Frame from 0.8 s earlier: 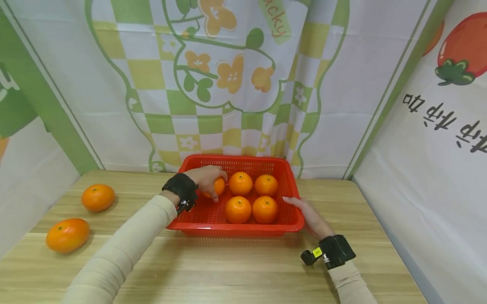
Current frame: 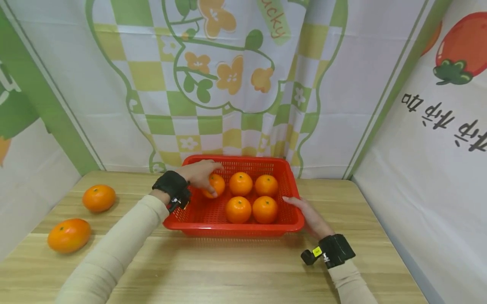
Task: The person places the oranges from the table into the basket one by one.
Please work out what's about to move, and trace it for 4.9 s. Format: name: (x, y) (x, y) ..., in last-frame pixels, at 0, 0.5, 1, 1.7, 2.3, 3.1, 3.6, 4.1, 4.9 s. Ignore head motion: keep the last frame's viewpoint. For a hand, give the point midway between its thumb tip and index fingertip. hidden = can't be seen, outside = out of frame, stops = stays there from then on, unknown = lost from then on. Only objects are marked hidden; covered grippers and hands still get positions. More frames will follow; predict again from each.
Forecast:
left hand: (215, 182) (212, 176) (207, 170) (190, 157) (168, 157) (145, 166) (131, 175) (119, 186) (113, 196)

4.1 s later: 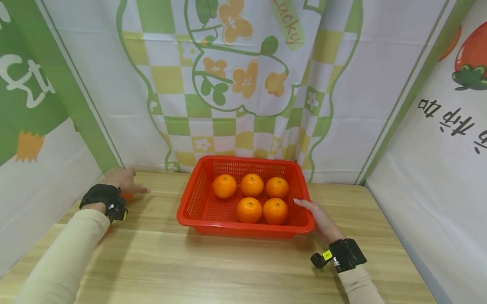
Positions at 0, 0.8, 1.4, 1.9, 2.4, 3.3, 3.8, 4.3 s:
orange: (125, 196) (125, 193) (126, 192) (128, 191) (128, 192) (130, 188) (137, 182) (153, 174)
left hand: (137, 183) (131, 192) (129, 194) (127, 194) (128, 193) (132, 188) (141, 183) (155, 176)

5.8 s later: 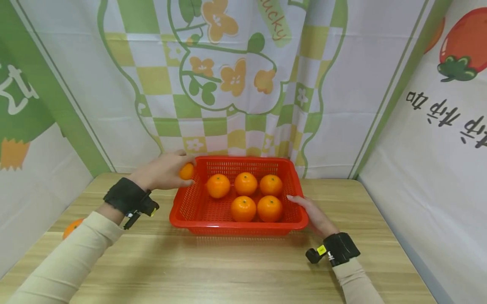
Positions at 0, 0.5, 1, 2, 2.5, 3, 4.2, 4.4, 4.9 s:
orange: (183, 172) (196, 179) (208, 184) (219, 194) (218, 199) (217, 201) (217, 207) stops
left hand: (190, 175) (202, 183) (213, 186) (221, 200) (219, 207) (220, 208) (219, 213) stops

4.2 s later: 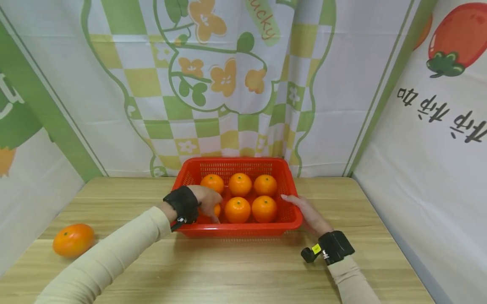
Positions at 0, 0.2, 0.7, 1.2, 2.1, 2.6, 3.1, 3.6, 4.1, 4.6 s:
left hand: (213, 215) (214, 214) (215, 216) (214, 214) (210, 206) (207, 196) (197, 193) (186, 190) (171, 193) (144, 196)

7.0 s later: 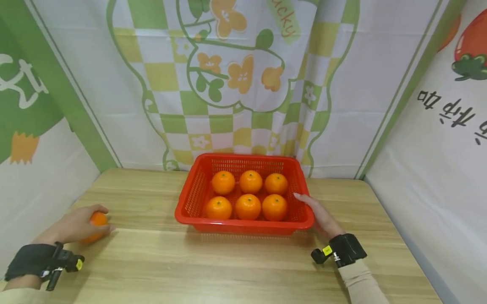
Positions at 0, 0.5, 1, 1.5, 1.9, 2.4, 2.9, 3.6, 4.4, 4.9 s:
orange: (93, 227) (94, 225) (99, 223) (114, 218) (131, 208) (143, 204) (161, 203) (184, 199) (209, 190) (214, 182)
left hand: (109, 218) (111, 220) (108, 222) (122, 220) (135, 210) (147, 206) (163, 205) (186, 201) (209, 195) (215, 189)

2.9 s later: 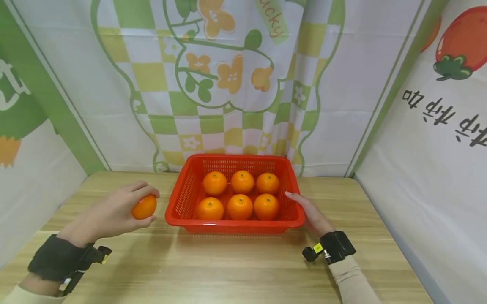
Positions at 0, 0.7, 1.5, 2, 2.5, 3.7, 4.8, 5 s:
orange: (142, 206) (166, 201) (193, 193) (199, 185) (202, 180) (217, 180) (225, 184) (225, 184)
left hand: (152, 208) (176, 203) (200, 196) (206, 190) (209, 185) (221, 185) (228, 189) (228, 190)

